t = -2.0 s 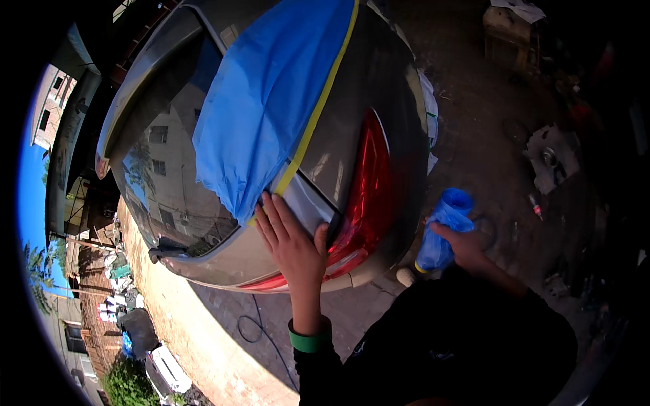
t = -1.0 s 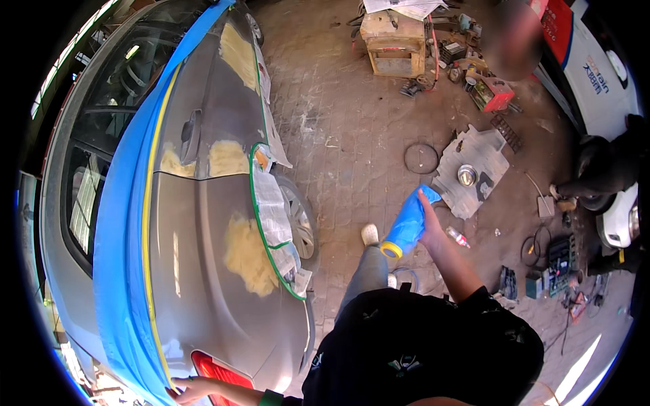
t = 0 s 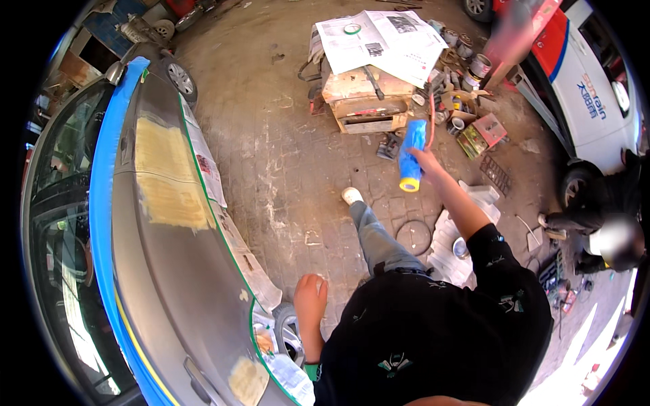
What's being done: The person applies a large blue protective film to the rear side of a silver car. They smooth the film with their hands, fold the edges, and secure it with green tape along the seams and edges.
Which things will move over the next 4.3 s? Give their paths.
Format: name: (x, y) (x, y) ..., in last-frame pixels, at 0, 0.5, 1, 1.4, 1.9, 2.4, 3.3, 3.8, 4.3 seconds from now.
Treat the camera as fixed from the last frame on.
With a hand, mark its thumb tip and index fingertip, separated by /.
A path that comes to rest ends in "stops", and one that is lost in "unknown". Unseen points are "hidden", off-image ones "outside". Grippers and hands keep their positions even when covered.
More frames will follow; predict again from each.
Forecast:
roll of blue masking film: (412, 154) (378, 42) (376, 43) (376, 43) hidden hidden hidden hidden hidden
narrow green tape roll: (351, 29) (351, 29) (352, 30) (279, 26) (174, 252) outside outside outside outside
large blue protective film sheet: (103, 223) (103, 223) (103, 223) (103, 223) (103, 223) (103, 223) outside stops
left hand: (326, 284)/(320, 282) (290, 205)/(285, 203) (285, 174)/(280, 171) (280, 137)/(275, 130) (213, 230)/(202, 219) outside outside outside outside
right hand: (405, 149)/(410, 148) (374, 52)/(378, 44) (359, 44)/(358, 42) (304, 29)/(297, 31) (222, 226)/(219, 235) (176, 354)/(185, 354) (121, 376)/(123, 375) (165, 389)/(147, 392) (172, 394)/(153, 398)

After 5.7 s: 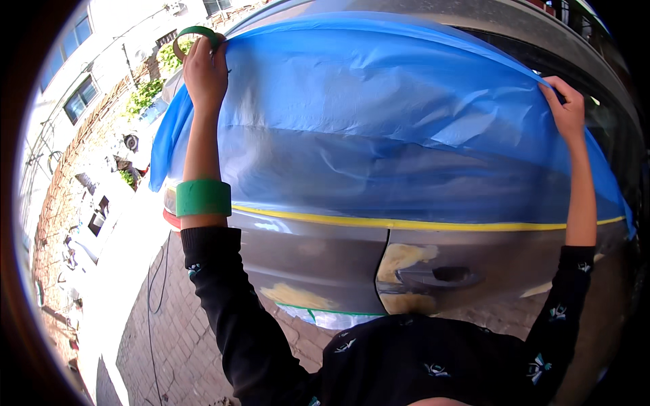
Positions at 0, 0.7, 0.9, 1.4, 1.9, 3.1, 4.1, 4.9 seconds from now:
narrow green tape roll: (196, 43) (222, 140) (193, 119) (178, 61) outside (162, 97) hidden (236, 119)
large blue protective film sheet: (386, 122) (357, 157) (354, 155) (378, 140) (403, 108) (340, 131) (319, 125) (310, 141)
left hand: (224, 41)/(220, 38) (253, 137)/(246, 117) (226, 109)/(225, 104) (208, 55)/(212, 53) outside (191, 95)/(173, 74) (196, 30)/(193, 25) (266, 127)/(267, 104)
right hand: (541, 86)/(543, 84) (501, 136)/(499, 117) (497, 124)/(499, 121) (482, 92)/(479, 80) (538, 30)/(541, 37) (462, 30)/(461, 13) (330, 126)/(314, 97) (304, 116)/(306, 108)

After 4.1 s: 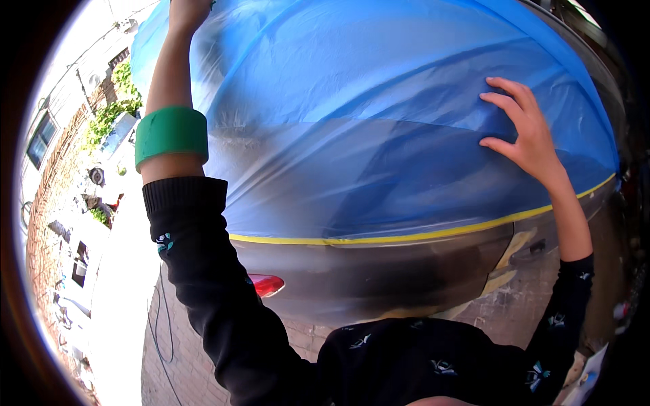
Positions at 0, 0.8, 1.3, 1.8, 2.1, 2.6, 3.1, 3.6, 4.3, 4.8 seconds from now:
narrow green tape roll: hidden (381, 116) (385, 124) (384, 122) (392, 119) (420, 116) (415, 115) (415, 112) (422, 109) (418, 97)
large blue protective film sheet: (391, 122) (452, 148) (443, 154) (449, 154) (450, 155) (457, 151) (460, 147) (465, 152) (468, 151) (472, 147)
left hand: outside (427, 129)/(447, 101) (434, 128)/(445, 114) (435, 125)/(447, 110) (441, 124)/(451, 111) (450, 111)/(452, 111) (458, 128)/(466, 114) (458, 112)/(458, 108) (468, 124)/(472, 116) (469, 106)/(470, 103)
right hand: (489, 132)/(488, 101) (475, 121)/(483, 113) (454, 121)/(463, 117) (466, 128)/(476, 114) (471, 118)/(478, 112) (489, 131)/(497, 116) (494, 122)/(499, 120) (487, 126)/(494, 117) (492, 114)/(494, 110) (487, 118)/(491, 114)

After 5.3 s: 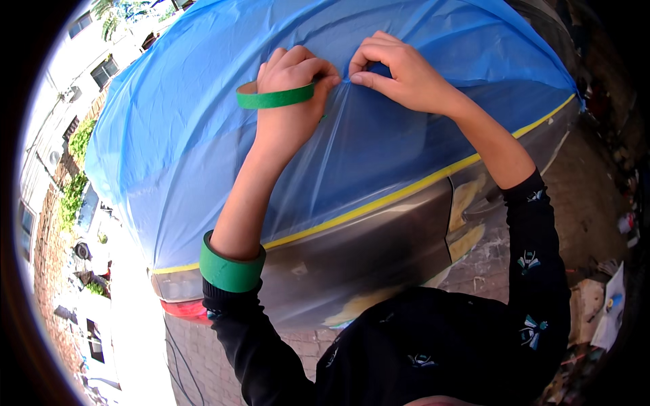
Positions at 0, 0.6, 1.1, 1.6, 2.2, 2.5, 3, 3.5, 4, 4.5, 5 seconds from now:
narrow green tape roll: (274, 95) (212, 65) (104, 107) (74, 112) (96, 63) (75, 93) (191, 2) (473, 56) (473, 16) outside outside
large blue protective film sheet: (350, 117) (340, 100) (274, 101) (253, 106) (294, 89) (335, 92) (458, 110) (474, 95) (486, 78) (516, 77) (521, 70)
left hand: (332, 78)/(329, 76) (273, 44)/(265, 27) (121, 88)/(122, 82) (82, 104)/(84, 104) (111, 47)/(107, 41) (79, 80)/(77, 68) outside (485, 48)/(497, 45) (483, 9)/(480, 6) outside outside

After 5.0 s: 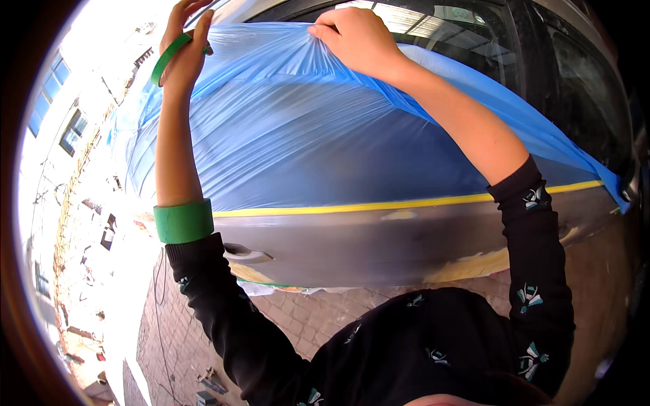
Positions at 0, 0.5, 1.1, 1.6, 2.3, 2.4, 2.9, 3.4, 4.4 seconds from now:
narrow green tape roll: (173, 59) (228, 24) (240, 24) (393, 32) (379, 40) (374, 35) (461, 45) (494, 180) (472, 220)
large blue protective film sheet: (330, 122) (378, 127) (402, 128) (443, 135) (450, 136) (449, 135) (497, 133) (489, 152) (501, 143)
left hand: (217, 15)/outside (284, 8)/(290, 3) outside (438, 37)/(447, 29) (432, 28)/(425, 22) (428, 24)/(420, 19) (503, 64)/(499, 46) (502, 148)/(522, 132) (491, 187)/(506, 173)
right hand: (311, 32)/(323, 37) (348, 48)/(362, 27) (457, 43)/(460, 45) (467, 62)/(478, 59) (497, 115)/(507, 113) (506, 106)/(515, 108) (549, 63)/(550, 68) (547, 142)/(538, 136) (566, 100)/(562, 109)

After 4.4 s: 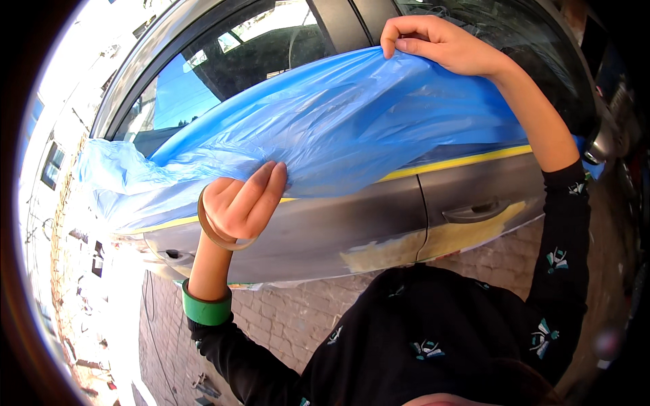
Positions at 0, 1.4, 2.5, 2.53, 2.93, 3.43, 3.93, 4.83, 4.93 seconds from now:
narrow green tape roll: (227, 218) (246, 232) (233, 198) (231, 196) (127, 132) (110, 119) (191, 121) (146, 59) (176, 69)
large blue protective film sheet: (325, 127) (302, 111) (275, 94) (269, 97) (255, 115) (260, 104) (277, 109) (307, 87) (339, 80)
left hand: (274, 182)/(278, 166) (284, 207)/(293, 193) (278, 163)/(284, 151) (277, 158)/(282, 146) (157, 83)/(148, 72) (125, 70)/(125, 63) (211, 85)/(210, 75) (201, 3)/outside (263, 7)/outside
right hand: (392, 46)/(400, 59) outside outside outside outside outside outside outside outside

